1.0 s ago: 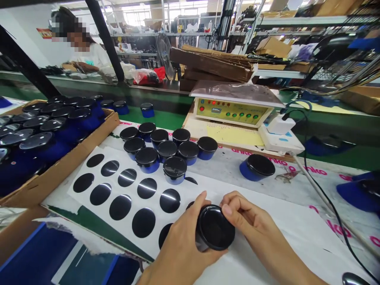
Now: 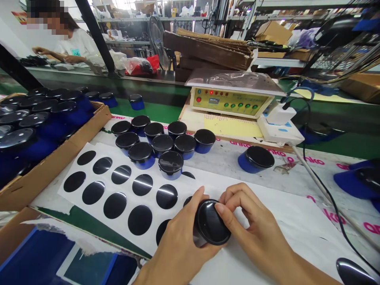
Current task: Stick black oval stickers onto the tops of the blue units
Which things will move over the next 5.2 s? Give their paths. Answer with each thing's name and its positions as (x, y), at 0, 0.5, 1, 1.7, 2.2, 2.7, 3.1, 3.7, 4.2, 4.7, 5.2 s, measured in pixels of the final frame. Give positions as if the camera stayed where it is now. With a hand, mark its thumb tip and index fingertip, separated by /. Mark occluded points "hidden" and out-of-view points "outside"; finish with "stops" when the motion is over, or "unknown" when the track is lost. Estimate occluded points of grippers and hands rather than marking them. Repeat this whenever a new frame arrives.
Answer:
blue unit with black top: (211, 223) (215, 218) (206, 158) stops
blue unit with black top: (170, 165) (170, 165) (170, 165) (172, 167) (198, 196) (196, 196) (189, 195) (191, 185) (190, 192) (194, 195) (195, 195)
black oval sticker: (213, 222) (217, 216) (206, 155) stops
black oval sticker: (195, 212) (195, 212) (195, 212) (198, 202) (201, 194) (199, 195) (203, 194) (204, 210) (200, 196) stops
left hand: (217, 236)/(201, 188) (209, 233)/(200, 189) (161, 193)/(161, 172) (176, 177)/(166, 154) (197, 218)/(196, 177) (196, 216)/(196, 176) (197, 215)/(195, 174) (186, 211)/(187, 202) (201, 227)/(186, 163) (200, 222)/(191, 168) (200, 220)/(191, 169)
right hand: (221, 205)/(228, 218) (218, 209)/(221, 183) (198, 169)/(198, 148) (197, 210)/(202, 220) (206, 175)/(214, 189) (203, 179)/(211, 193) (210, 178)/(216, 191) (208, 187)/(216, 203) (210, 180)/(215, 193) (204, 180)/(212, 194) (204, 183)/(212, 196)

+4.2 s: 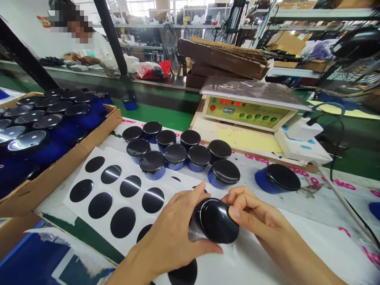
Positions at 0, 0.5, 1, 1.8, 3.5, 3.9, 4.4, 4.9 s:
blue unit with black top: (209, 217) (213, 220) (213, 220) (212, 214) (202, 183) stops
blue unit with black top: (278, 179) (278, 179) (278, 179) (278, 179) (214, 220) (222, 229) stops
black oval sticker: (219, 221) (216, 220) (216, 220) (214, 214) (203, 180) stops
black oval sticker: (183, 272) (183, 272) (183, 272) (183, 272) hidden (227, 230) stops
left hand: (221, 260)/(205, 182) (218, 252)/(209, 187) (218, 250)/(209, 188) (210, 231)/(223, 207) (205, 238)/(197, 202) (229, 257)/(213, 205) (227, 254)/(215, 205) (226, 251)/(214, 205)
right hand: (233, 205)/(238, 220) (225, 204)/(233, 220) (224, 207)/(234, 223) (253, 187)/(267, 190) unknown

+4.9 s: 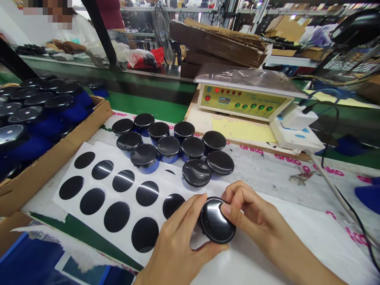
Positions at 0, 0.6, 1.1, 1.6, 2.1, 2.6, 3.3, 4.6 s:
blue unit with black top: (196, 174) (196, 174) (196, 174) (204, 187) stops
blue unit with black top: (216, 220) (219, 218) (261, 158) (245, 157) stops
black oval sticker: (197, 172) (197, 172) (197, 172) (205, 184) stops
black oval sticker: (217, 219) (220, 218) (269, 156) (247, 155) stops
black oval sticker: (173, 206) (173, 206) (173, 206) (173, 206) (174, 194) (220, 131) (216, 140) (216, 141)
left hand: (219, 239)/(207, 196) (216, 238)/(215, 201) (191, 199)/(189, 165) (165, 182)/(169, 169) (158, 185)/(164, 176) (216, 151)/(215, 107) (212, 148)/(217, 108) (211, 147)/(217, 113)
right hand: (226, 202)/(237, 218) (244, 221)/(224, 183) (254, 178)/(252, 144) (223, 198)/(204, 188) (167, 229)/(162, 227) (227, 118)/(230, 126) (222, 127)/(226, 133) (221, 130)/(227, 134)

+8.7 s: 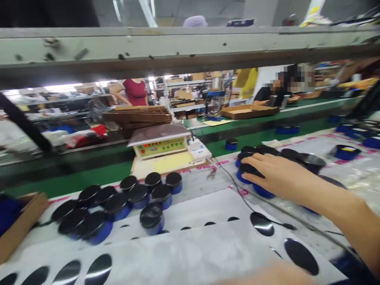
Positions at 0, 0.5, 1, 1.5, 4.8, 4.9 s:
blue unit with black top: (252, 169) (288, 167) (288, 167) (288, 167) hidden hidden
blue unit with black top: (291, 183) (293, 185) (296, 188) (313, 192) hidden hidden
right hand: (248, 168)/(247, 160) (288, 180)/(298, 179) (287, 190)/(291, 181) (317, 195)/(306, 179) unknown

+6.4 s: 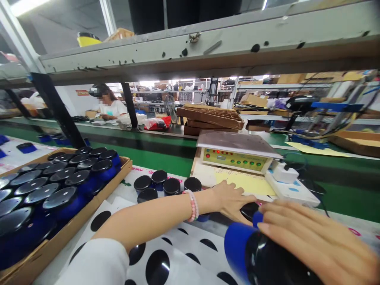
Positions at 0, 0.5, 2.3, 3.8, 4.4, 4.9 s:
blue unit with black top: (207, 173) (217, 142) (160, 156) stops
blue unit with black top: (258, 255) (225, 115) (171, 159) stops
blue unit with black top: (252, 212) (180, 143) (146, 154) stops
black oval sticker: (158, 268) (158, 268) (158, 268) (158, 268) (166, 262) (174, 255)
left hand: (250, 221)/(252, 200) (187, 153)/(182, 140) (138, 236)/(139, 212) (161, 230)/(156, 200) (160, 229)/(155, 200) (160, 231)/(153, 202)
right hand: outside/(267, 227) (211, 115)/(214, 107) (284, 220)/(277, 212) outside/(150, 280) (154, 277)/(152, 280) (180, 251)/(183, 258)

